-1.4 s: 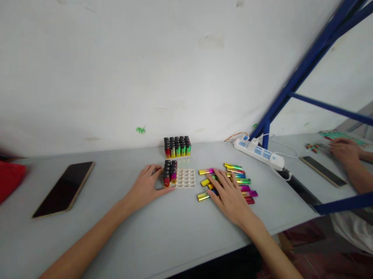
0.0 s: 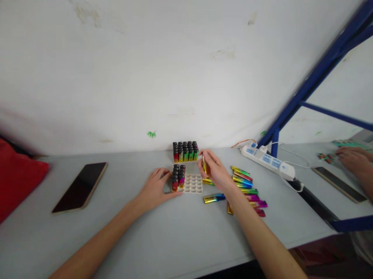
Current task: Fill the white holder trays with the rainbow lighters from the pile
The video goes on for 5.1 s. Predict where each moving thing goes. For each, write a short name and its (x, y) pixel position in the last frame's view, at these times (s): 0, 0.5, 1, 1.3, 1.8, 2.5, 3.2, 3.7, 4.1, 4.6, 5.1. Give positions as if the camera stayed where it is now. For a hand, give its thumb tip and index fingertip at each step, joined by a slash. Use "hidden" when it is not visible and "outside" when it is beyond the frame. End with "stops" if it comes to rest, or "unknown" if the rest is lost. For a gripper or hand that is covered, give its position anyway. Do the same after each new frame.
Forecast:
silver and gold lighter: (204, 164) (202, 169) (197, 167) (191, 183) (184, 185) (181, 185) stops
green and gold lighter: (208, 181) (208, 181) (208, 181) (208, 181) (208, 181) (208, 181) (213, 174) (198, 166) (203, 171) (202, 172) (195, 168)
right hand: (201, 151)/(199, 157) (193, 163)/(202, 178) (191, 167)/(197, 177) (184, 178)/(192, 187) (177, 190)/(182, 189) (221, 175)/(217, 170) (211, 172)/(213, 170) (188, 160)/(194, 170) (194, 166)/(202, 177) (193, 168)/(201, 179) (189, 169)/(192, 175)

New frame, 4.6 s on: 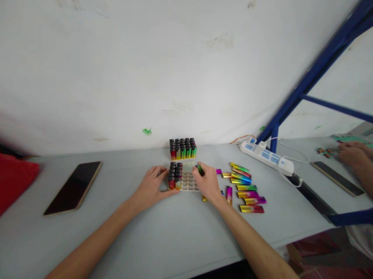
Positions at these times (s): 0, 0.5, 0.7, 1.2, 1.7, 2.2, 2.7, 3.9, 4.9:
green and gold lighter: (200, 170) (191, 166) (186, 172) (191, 173) (189, 170) (182, 169) (180, 171) (182, 167) (183, 171)
magenta and gold lighter: (218, 171) (218, 171) (218, 171) (218, 171) (218, 171) (218, 171) (214, 172) (201, 166) (190, 175)
right hand: (190, 166)/(199, 176) (186, 166)/(190, 173) (184, 169)/(189, 174) (183, 173)/(183, 174) (186, 173)/(185, 174) (182, 175)/(184, 173) (213, 172)/(212, 170) (190, 160)/(198, 172) (187, 171)/(195, 180)

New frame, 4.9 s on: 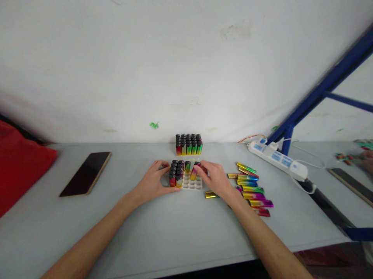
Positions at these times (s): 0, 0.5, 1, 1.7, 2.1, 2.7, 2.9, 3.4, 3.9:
magenta and gold lighter: (195, 171) (187, 169) (187, 169) (187, 169) (187, 169) (187, 169) (187, 169) hidden hidden
blue and gold lighter: (248, 177) (248, 177) (250, 175) (211, 155) (206, 164) (202, 166) (197, 173) (188, 172) (187, 173)
right hand: (191, 167)/(199, 176) (185, 172)/(190, 176) (247, 172)/(244, 169) (210, 144)/(208, 150) (195, 158)/(202, 171) (194, 164)/(197, 172) (189, 166)/(198, 176) (183, 176)/(190, 178) (253, 168)/(251, 169)

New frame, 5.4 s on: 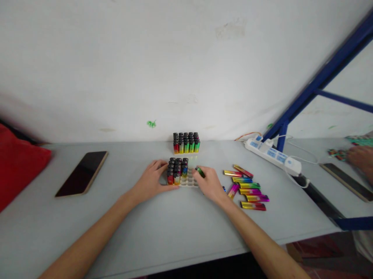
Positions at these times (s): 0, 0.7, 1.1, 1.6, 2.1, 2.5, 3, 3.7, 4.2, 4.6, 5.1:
green and gold lighter: (200, 172) (200, 172) (193, 171) (187, 178) (187, 173) stops
magenta and gold lighter: (257, 198) (257, 198) (257, 198) (257, 198) (257, 198) (257, 198) (257, 198) (257, 198) (238, 179) (237, 176) (228, 149)
red and gold lighter: (243, 170) (243, 170) (243, 170) (243, 170) (243, 170) (243, 170) (222, 157) stops
red and gold lighter: (233, 173) (233, 173) (233, 173) (233, 173) (233, 173) (233, 173) (216, 162) stops
blue and gold lighter: (223, 189) (223, 189) (223, 189) (223, 189) (223, 189) (223, 189) (209, 186) stops
magenta and gold lighter: (233, 191) (233, 191) (233, 191) (233, 191) (232, 193) (231, 194) (217, 178) stops
red and gold lighter: (254, 206) (254, 206) (254, 206) (254, 206) (254, 206) (254, 206) (254, 206) (254, 206) (254, 206) (237, 189) (237, 185)
left hand: (178, 186)/(173, 170) (178, 186)/(174, 170) (178, 186)/(173, 170) (178, 186)/(174, 170) (178, 184)/(173, 170) (178, 184)/(173, 170) (178, 184)/(172, 170) (178, 185)/(172, 170) (177, 185)/(172, 170) (179, 186)/(173, 169) (185, 183)/(177, 170)
right hand: (190, 171)/(199, 180) (189, 169)/(197, 178) (187, 171)/(193, 178) (180, 180)/(184, 179) (192, 171)/(198, 176) (228, 185)/(230, 168) (211, 174)/(212, 159) (234, 154)/(231, 155) (241, 182)/(242, 178) (240, 180)/(244, 179) (231, 137)/(228, 143)

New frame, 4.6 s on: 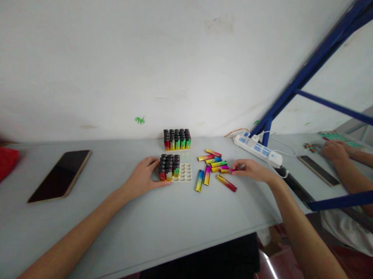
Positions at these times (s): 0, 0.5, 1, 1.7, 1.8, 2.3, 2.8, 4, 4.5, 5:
magenta and gold lighter: (226, 170) (217, 145) (195, 159) (196, 156) (194, 157) (187, 169) (182, 172) (176, 174) (173, 177) (173, 176)
red and gold lighter: (213, 153) (213, 153) (213, 153) (213, 153) (213, 153) (213, 153) (213, 153) (215, 148) (204, 153) (205, 156)
red and gold lighter: (227, 183) (223, 175) stops
right hand: (229, 174)/(233, 173) (220, 134)/(218, 139) (183, 155)/(197, 167) (185, 155)/(191, 164) (186, 155)/(190, 163) (180, 173)/(186, 174) (175, 177)/(183, 177) (213, 148)/(216, 151) (204, 141)/(203, 150) (200, 142)/(205, 160)

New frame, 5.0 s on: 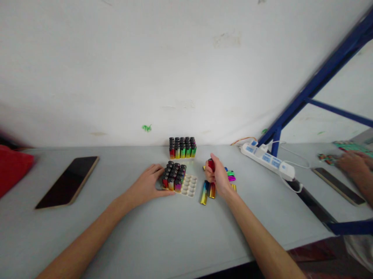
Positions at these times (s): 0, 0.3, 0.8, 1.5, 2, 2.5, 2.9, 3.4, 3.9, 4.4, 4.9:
red and gold lighter: (211, 165) (210, 166) (200, 167) (195, 167) (189, 172) stops
right hand: (206, 151)/(211, 170) (206, 152)/(210, 170) (195, 159)/(193, 165) (193, 166)/(194, 163) (187, 179)/(186, 174) (217, 164)/(213, 161) (214, 160)/(213, 161) (213, 155)/(214, 157) (216, 163)/(216, 161) (219, 172)/(221, 170) (217, 155)/(218, 153)

